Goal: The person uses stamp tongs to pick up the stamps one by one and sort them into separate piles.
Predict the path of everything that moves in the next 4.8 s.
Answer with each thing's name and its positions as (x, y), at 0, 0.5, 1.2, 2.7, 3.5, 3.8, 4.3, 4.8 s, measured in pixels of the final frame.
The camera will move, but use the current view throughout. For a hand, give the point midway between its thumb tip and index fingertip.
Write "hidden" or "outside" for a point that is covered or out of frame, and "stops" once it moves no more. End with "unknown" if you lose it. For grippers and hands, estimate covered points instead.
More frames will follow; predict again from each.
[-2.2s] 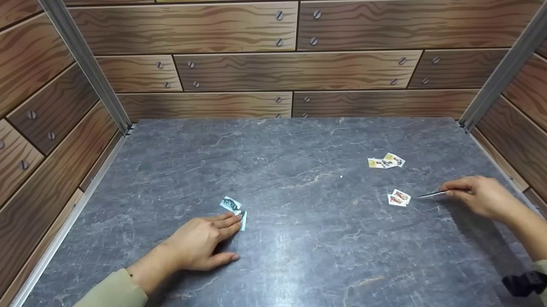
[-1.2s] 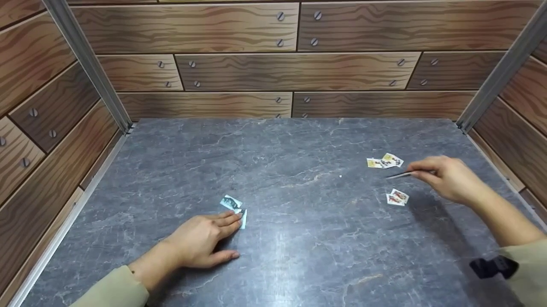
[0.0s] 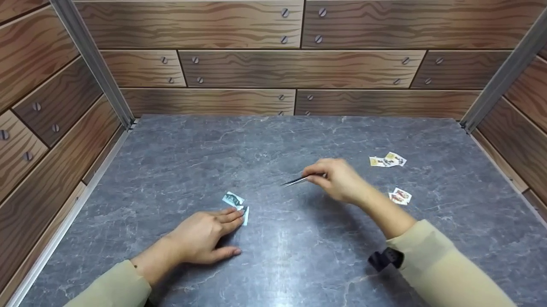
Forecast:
metal stamp tongs: (298, 180) (276, 192) (269, 198) (264, 200) (264, 200) (264, 200) (269, 200) (274, 202)
blue postage stamp: (233, 200) (233, 200) (233, 200) (233, 200) (233, 200) (233, 200) (237, 198) (246, 199)
right hand: (312, 182) (290, 192) (284, 198) (278, 201) (279, 201) (279, 200) (284, 199) (290, 202)

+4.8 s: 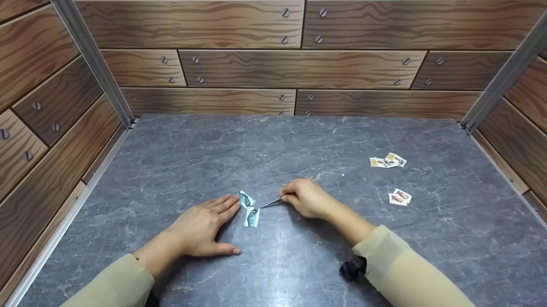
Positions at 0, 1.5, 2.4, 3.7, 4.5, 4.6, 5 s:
metal stamp tongs: (273, 202) (297, 171) (312, 149) (327, 154) (327, 152) (324, 154) (308, 165)
blue postage stamp: (252, 217) (272, 180) (287, 150) (302, 161) stops
right hand: (289, 202) (313, 174) (327, 155) (340, 158) (340, 157) (337, 158) (321, 169)

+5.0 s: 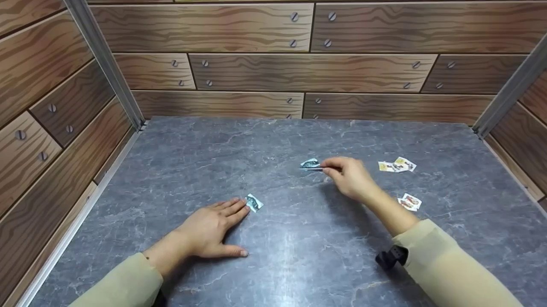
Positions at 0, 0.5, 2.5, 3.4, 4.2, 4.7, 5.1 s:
metal stamp tongs: (315, 169) (294, 187) (277, 197) (290, 186) (327, 163) (335, 160) (337, 162)
blue postage stamp: (254, 203) (254, 203) (254, 203) (265, 187) (303, 158) (312, 157) (314, 159)
right hand: (329, 172) (309, 189) (292, 199) (305, 188) (341, 167) (348, 164) (350, 165)

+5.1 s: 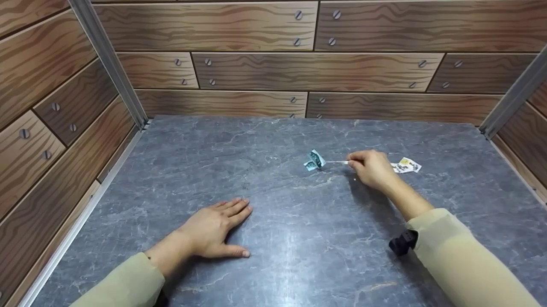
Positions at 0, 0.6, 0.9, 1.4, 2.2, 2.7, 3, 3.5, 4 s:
metal stamp tongs: (341, 162) (341, 162) (342, 161) (348, 168) (369, 179) (356, 194) (348, 201) (342, 204) hidden
right hand: (354, 165) (353, 166) (355, 166) (362, 172) (383, 184) (371, 196) (362, 203) (357, 205) unknown

